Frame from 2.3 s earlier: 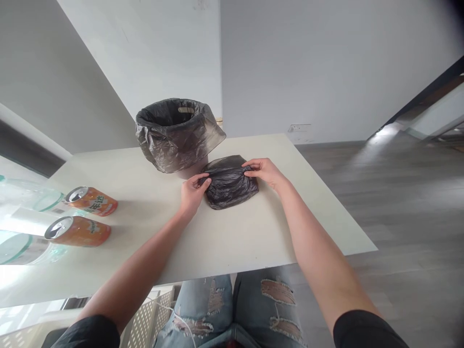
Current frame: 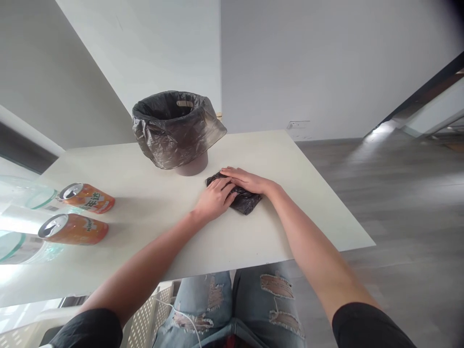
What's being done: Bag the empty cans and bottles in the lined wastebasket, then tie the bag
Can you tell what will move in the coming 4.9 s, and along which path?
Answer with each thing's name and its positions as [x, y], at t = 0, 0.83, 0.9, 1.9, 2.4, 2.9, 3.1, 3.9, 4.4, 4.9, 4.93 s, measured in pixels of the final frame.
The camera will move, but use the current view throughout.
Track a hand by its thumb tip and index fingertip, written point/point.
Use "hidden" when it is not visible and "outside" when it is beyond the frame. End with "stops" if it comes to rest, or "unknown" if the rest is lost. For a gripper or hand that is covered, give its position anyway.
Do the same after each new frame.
folded black plastic bag: [235, 193] [233, 193] [233, 192] [234, 191] [236, 191] [237, 189] [236, 186] [230, 179] [231, 183] [229, 177] [229, 177]
left hand: [235, 193]/[237, 186] [248, 227]/[255, 199] [248, 226]/[256, 200] [245, 221]/[260, 209] [223, 186]/[228, 185] [214, 184]/[215, 181] [215, 176]/[210, 174] [218, 177]/[214, 174] [224, 181]/[223, 179] [224, 180]/[218, 174] [224, 180]/[219, 175]
right hand: [232, 180]/[220, 173] [225, 189]/[213, 182] [224, 188]/[212, 182] [217, 193]/[203, 185] [234, 172]/[224, 161] [229, 179]/[227, 164] [233, 181]/[228, 170] [236, 176]/[236, 175] [239, 174]/[240, 175] [232, 177]/[230, 165] [232, 177]/[230, 165]

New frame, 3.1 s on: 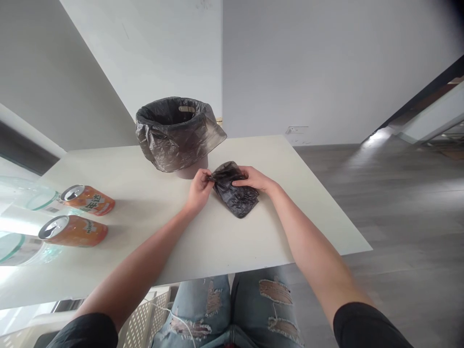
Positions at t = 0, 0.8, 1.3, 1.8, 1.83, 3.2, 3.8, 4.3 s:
folded black plastic bag: [235, 189] [228, 182] stops
left hand: [215, 179]/[210, 177] [217, 181]/[214, 178] [224, 184]/[222, 182] [224, 183]/[218, 178] [223, 183]/[218, 179] [230, 197]/[226, 197] [231, 193]/[227, 200] [232, 194]/[227, 202]
right hand: [232, 185]/[227, 174] [235, 180]/[235, 179] [238, 178]/[239, 179] [231, 181]/[229, 169] [232, 181]/[230, 169] [232, 175]/[233, 176] [231, 173]/[222, 174] [221, 189]/[213, 187]

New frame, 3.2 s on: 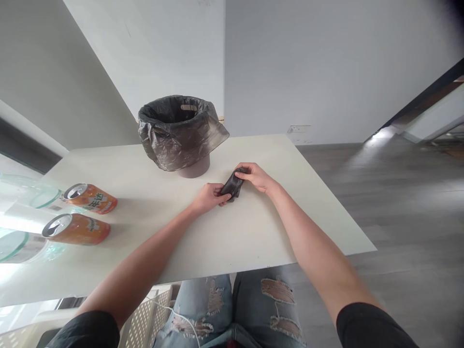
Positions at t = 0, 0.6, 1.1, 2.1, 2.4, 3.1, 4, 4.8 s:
folded black plastic bag: [232, 185] [231, 183] [232, 182] [232, 180] [236, 176] [336, 210] [297, 251] [297, 251]
small mauve wastebasket: [183, 139] [183, 139] [183, 139] [183, 139] [183, 139] [183, 139] [183, 139] [151, 183]
translucent black bin liner: [181, 133] [181, 133] [181, 133] [181, 133] [181, 133] [181, 133] [181, 133] [145, 178]
left hand: [233, 196]/[228, 197] [234, 192]/[230, 199] [234, 193]/[230, 201] [233, 194]/[230, 199] [236, 199]/[231, 199] [231, 200]/[222, 208] [222, 241]/[208, 227] [220, 248]/[207, 231]
right hand: [234, 174]/[235, 175] [234, 172]/[225, 172] [224, 188]/[216, 186] [234, 172]/[231, 167] [242, 169]/[242, 162] [332, 202]/[329, 190] [201, 141]/[190, 122] [175, 181]/[166, 169]

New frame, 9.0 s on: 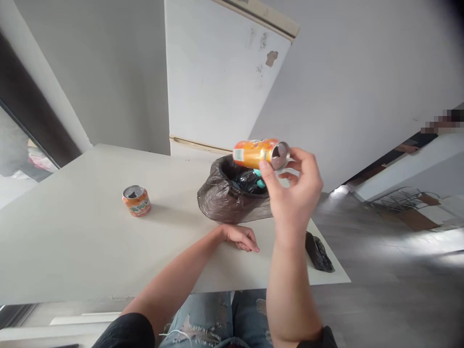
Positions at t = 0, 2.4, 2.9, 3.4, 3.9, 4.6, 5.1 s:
translucent black bin liner: [232, 192] [232, 192] [232, 192] [232, 192] [232, 192] [265, 181] [244, 176]
orange soda can: [260, 155] [241, 188] [241, 188] [241, 188] [241, 188] [241, 188] hidden
orange soda can: [137, 201] [133, 197] [257, 152] [244, 169] [239, 183] stops
right hand: [265, 164]/[281, 151] [132, 202]/[134, 188] [259, 159]/[267, 143] [258, 169]/[258, 171] [287, 195]/[282, 171] [295, 168]/[292, 173] [293, 177]/[290, 160]

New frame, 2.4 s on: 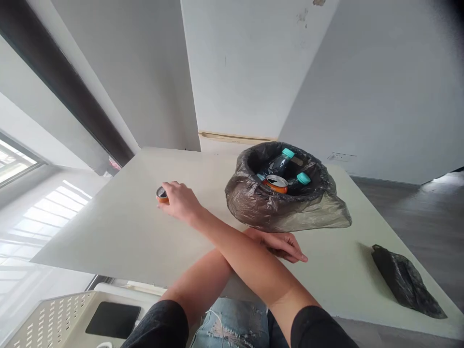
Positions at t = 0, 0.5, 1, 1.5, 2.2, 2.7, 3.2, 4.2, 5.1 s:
translucent black bin liner: [281, 194] [281, 194] [281, 194] [281, 194] [294, 180] [283, 172] [280, 177] [274, 167] [286, 162]
orange soda can: [164, 196] [302, 140] [280, 164] [272, 182] stops
right hand: [162, 202]/[163, 188] [304, 151]/[319, 124] [301, 162]/[301, 165] [348, 195]/[340, 160] [368, 157]/[360, 165] [362, 171]/[358, 144] [343, 174]/[317, 162] [348, 178]/[353, 146] [363, 146]/[356, 140]

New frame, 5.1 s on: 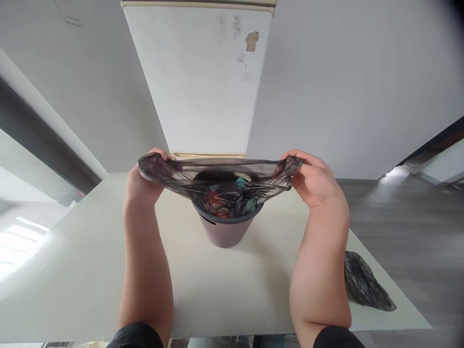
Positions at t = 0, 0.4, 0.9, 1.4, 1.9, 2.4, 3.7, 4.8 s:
translucent black bin liner: [225, 187] [228, 188] [225, 187] [227, 191] [232, 191] [232, 193] [229, 202] [224, 198]
left hand: [160, 155]/[164, 161] [185, 196]/[191, 177] [165, 161]/[171, 170] [152, 144]/[178, 157] [217, 169]/[209, 164] [242, 184]/[232, 187] [239, 179]/[230, 194] [229, 173]/[222, 167]
right hand: [286, 167]/[282, 161] [282, 199]/[282, 188] [283, 154]/[280, 167] [280, 171]/[275, 148] [262, 161]/[261, 173] [238, 175]/[240, 166] [232, 185]/[236, 194] [238, 197]/[241, 206]

